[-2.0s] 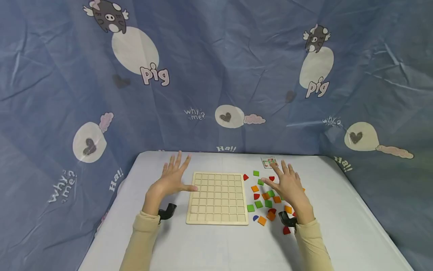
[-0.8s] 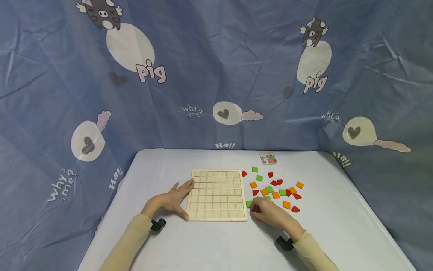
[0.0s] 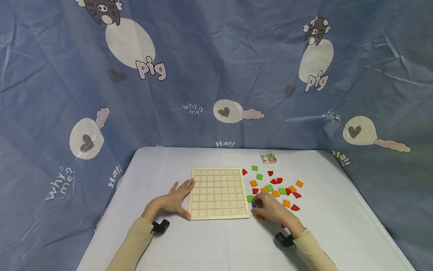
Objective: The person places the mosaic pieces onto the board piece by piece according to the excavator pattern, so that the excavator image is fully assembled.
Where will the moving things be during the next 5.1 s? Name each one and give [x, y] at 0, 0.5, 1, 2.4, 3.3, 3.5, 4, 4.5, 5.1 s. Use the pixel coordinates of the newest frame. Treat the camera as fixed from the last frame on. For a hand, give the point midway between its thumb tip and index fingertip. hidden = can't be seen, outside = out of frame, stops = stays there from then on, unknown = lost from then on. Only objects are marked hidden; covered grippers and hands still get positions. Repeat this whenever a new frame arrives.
blue semicircle tile: [254, 205] [254, 206] [249, 194] [240, 184] stops
right hand: [247, 207] [247, 208] [243, 196] [234, 183] [232, 184] [232, 184] [254, 183] [260, 191] [256, 191]

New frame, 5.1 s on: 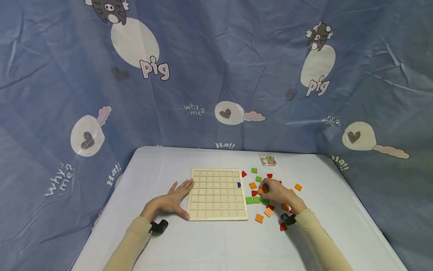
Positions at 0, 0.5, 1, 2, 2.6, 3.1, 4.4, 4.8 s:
orange square tile: [261, 191] [243, 190] [237, 191] stops
green square tile: [258, 179] [258, 179] [258, 179] hidden [258, 179] [258, 179] [232, 184] [230, 184]
right hand: [255, 193] [238, 191] [233, 191] [245, 178] [255, 179] [254, 180] [228, 185] [226, 185]

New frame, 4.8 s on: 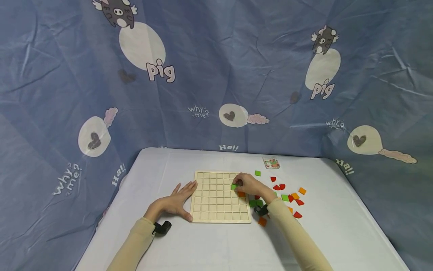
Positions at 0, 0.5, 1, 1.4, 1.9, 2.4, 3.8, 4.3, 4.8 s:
green square tile: [258, 173] [258, 173] [258, 173] [257, 173] [257, 173] [256, 176] [234, 194] stops
right hand: [229, 187] [230, 187] [248, 172] [253, 173] [253, 174] [252, 177] [230, 194] [234, 191] [254, 200]

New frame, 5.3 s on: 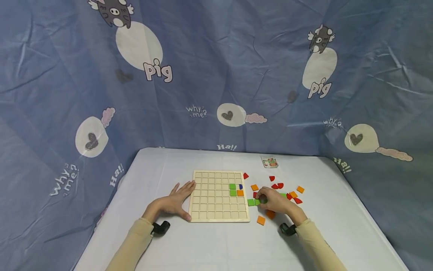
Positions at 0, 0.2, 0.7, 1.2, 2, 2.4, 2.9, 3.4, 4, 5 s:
green square tile: [257, 202] [257, 201] [245, 193] [226, 193] stops
green square tile: [251, 202] [251, 202] [251, 202] [251, 202] [251, 202] [251, 202] [250, 203] [250, 202] [239, 194] [218, 193]
right hand: [253, 203] [252, 202] [240, 195] [221, 193] [221, 193] [235, 190] [246, 204] [246, 204] [234, 195] [214, 193]

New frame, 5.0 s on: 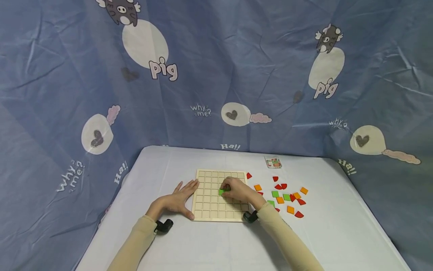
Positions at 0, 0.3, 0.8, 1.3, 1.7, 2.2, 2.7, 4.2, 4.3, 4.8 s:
green square tile: [275, 193] [275, 193] [275, 193] [275, 193] [275, 194] [275, 194] [271, 190] [220, 185] stops
right hand: [217, 193] [217, 193] [228, 189] [265, 193] [269, 195] [270, 195] [265, 191] [215, 185] stops

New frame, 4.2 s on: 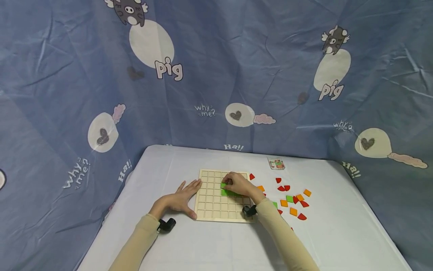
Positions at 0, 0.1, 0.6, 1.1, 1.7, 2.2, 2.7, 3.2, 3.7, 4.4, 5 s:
red quarter-circle tile: [252, 177] [252, 177] [252, 177] [252, 177] [252, 177] [253, 178] [249, 179] [233, 186] stops
right hand: [218, 185] [218, 185] [220, 186] [236, 176] [246, 177] [249, 179] [244, 180] [228, 186] [226, 187] [226, 186] [231, 182]

